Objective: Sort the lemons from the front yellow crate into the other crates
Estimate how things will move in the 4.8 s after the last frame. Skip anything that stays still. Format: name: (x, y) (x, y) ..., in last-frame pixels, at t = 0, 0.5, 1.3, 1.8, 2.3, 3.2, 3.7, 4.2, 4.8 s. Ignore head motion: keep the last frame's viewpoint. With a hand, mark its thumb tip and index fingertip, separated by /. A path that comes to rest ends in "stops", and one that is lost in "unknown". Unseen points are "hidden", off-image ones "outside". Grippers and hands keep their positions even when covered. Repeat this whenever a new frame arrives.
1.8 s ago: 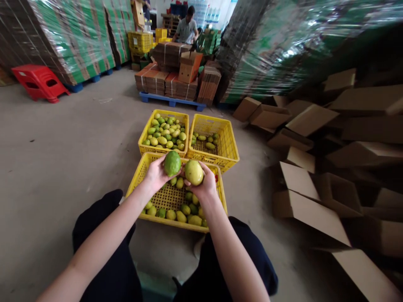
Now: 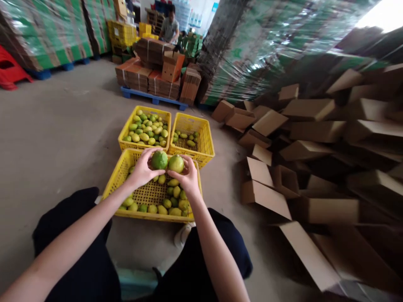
dark green lemon: (159, 159) (157, 163) (157, 160) (156, 160) (152, 165) (166, 163) (173, 162) stops
smooth yellow-green lemon: (176, 164) (173, 168) (174, 165) (175, 163) (172, 166) (156, 170) (151, 153) (162, 160) (158, 155)
left hand: (167, 172)/(163, 151) (157, 174)/(157, 152) (157, 155)/(163, 151) (163, 169)/(160, 151) (154, 152)/(156, 157) (156, 154)/(159, 159) (160, 155)/(153, 146) (163, 164)/(169, 152) (155, 147)/(161, 147)
right hand: (169, 172)/(179, 159) (166, 178)/(177, 163) (175, 159)/(171, 158) (163, 168)/(172, 155) (172, 155)/(167, 159) (148, 181)/(153, 161) (164, 169)/(173, 152) (179, 166)/(173, 151) (178, 158)/(178, 158)

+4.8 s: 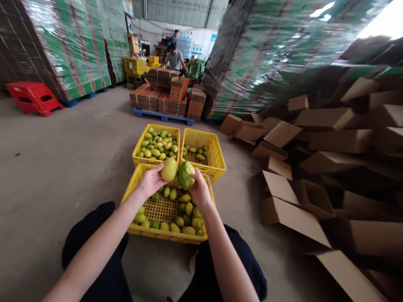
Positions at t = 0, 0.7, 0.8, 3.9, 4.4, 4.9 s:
left hand: (166, 162)/(171, 162) (160, 162)/(166, 157) (158, 163)/(164, 160) (149, 214)/(144, 211) unknown
right hand: (189, 172)/(188, 172) (192, 165)/(189, 161) (192, 165)/(188, 163) (192, 236)/(187, 221) (188, 232)/(182, 218) (181, 228)/(177, 216)

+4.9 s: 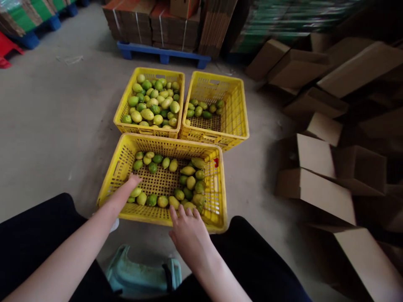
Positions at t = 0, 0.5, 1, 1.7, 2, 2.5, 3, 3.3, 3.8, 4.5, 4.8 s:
large bumpy yellow-green lemon: hidden (160, 185) (171, 205) (193, 251) (197, 236) (209, 191) (203, 194) (188, 183) (175, 174) (184, 175) (175, 173)
small oval yellow lemon: (191, 182) (191, 182) (191, 182) (184, 193) (165, 184) (151, 172) (151, 190) (132, 181) (133, 166) (135, 165) (140, 161)
left hand: (149, 182)/(149, 177) (156, 195)/(165, 182) (169, 201)/(163, 201) (183, 198)/(180, 189) (165, 190)/(160, 180) (165, 177)/(163, 155) (175, 204)/(165, 156) (140, 188)/(144, 143) (139, 139)/(144, 142) (142, 140)/(149, 138) (141, 146)/(151, 145)
right hand: (175, 223)/(171, 204) (166, 213)/(169, 184) (171, 246)/(167, 229) (172, 250)/(174, 244) (164, 263)/(164, 248) (196, 192)/(209, 171) (180, 198)/(195, 167) (187, 178)/(193, 145) (181, 153)/(169, 160) (195, 156)/(180, 157) (180, 159)/(178, 158)

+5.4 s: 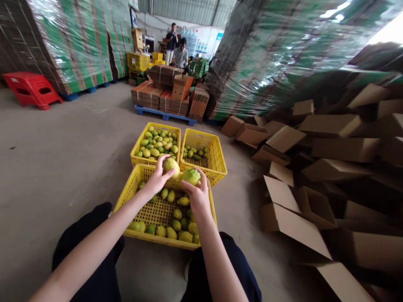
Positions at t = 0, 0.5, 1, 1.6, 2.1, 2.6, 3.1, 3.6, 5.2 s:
large bumpy yellow-green lemon: (190, 177) (188, 176) (182, 186) (186, 180) (193, 180) (183, 186) (183, 183) (185, 179) (183, 192)
small oval yellow lemon: (171, 167) (170, 171) (166, 177) (169, 174) (171, 169) (162, 184) (159, 176) (163, 172) (164, 185)
left hand: (176, 169)/(170, 156) (170, 183)/(167, 162) (175, 181)/(171, 170) (177, 180)/(177, 167) (171, 169)/(171, 160) (167, 169)/(168, 175) (155, 167)/(163, 167) (159, 166)/(170, 172) (163, 170)/(168, 175)
right hand: (182, 179)/(195, 168) (180, 185)/(192, 168) (171, 191)/(178, 179) (178, 184)/(192, 166) (189, 184)/(198, 172) (186, 179)/(178, 179) (187, 172)/(183, 170) (187, 170)/(181, 174) (186, 177)/(180, 182)

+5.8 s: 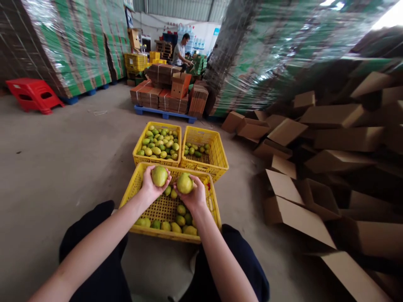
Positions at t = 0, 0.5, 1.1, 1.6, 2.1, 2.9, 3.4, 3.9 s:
large bumpy yellow-green lemon: (184, 183) (191, 183) (195, 182) (204, 190) (201, 192) (194, 168) hidden hidden
small oval yellow lemon: (159, 175) (164, 177) (177, 183) (156, 210) hidden hidden hidden hidden
left hand: (156, 166)/(166, 165) (162, 171)/(171, 173) (182, 186)/(183, 174) (161, 200)/(165, 205) (160, 186)/(158, 183) (149, 231)/(148, 228) (150, 228)/(146, 229) (152, 202)/(149, 201)
right hand: (188, 174)/(184, 174) (195, 176)/(186, 176) (190, 189)/(198, 172) (211, 185)/(207, 184) (204, 184)/(199, 184) (197, 165)/(194, 168) (200, 185)/(198, 185) (190, 215)/(189, 207)

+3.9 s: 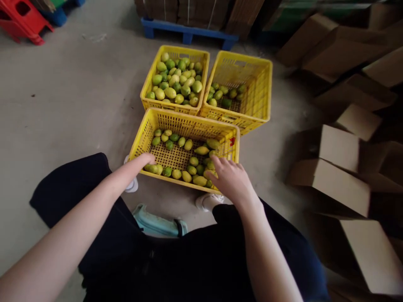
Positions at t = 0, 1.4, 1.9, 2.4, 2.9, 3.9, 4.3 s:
large round yellow lemon: hidden (165, 133) (148, 145) (162, 150) (167, 160) (177, 123) (180, 130)
oblong yellow-green lemon: (213, 144) (213, 144) (213, 144) (213, 144) (213, 141) (216, 116) (213, 133)
left hand: (165, 153)/(163, 152) (170, 113)/(183, 121) (150, 133)/(153, 128) (163, 140)/(166, 136) (171, 150)/(173, 148) (180, 117)/(175, 111) (186, 148)/(177, 111)

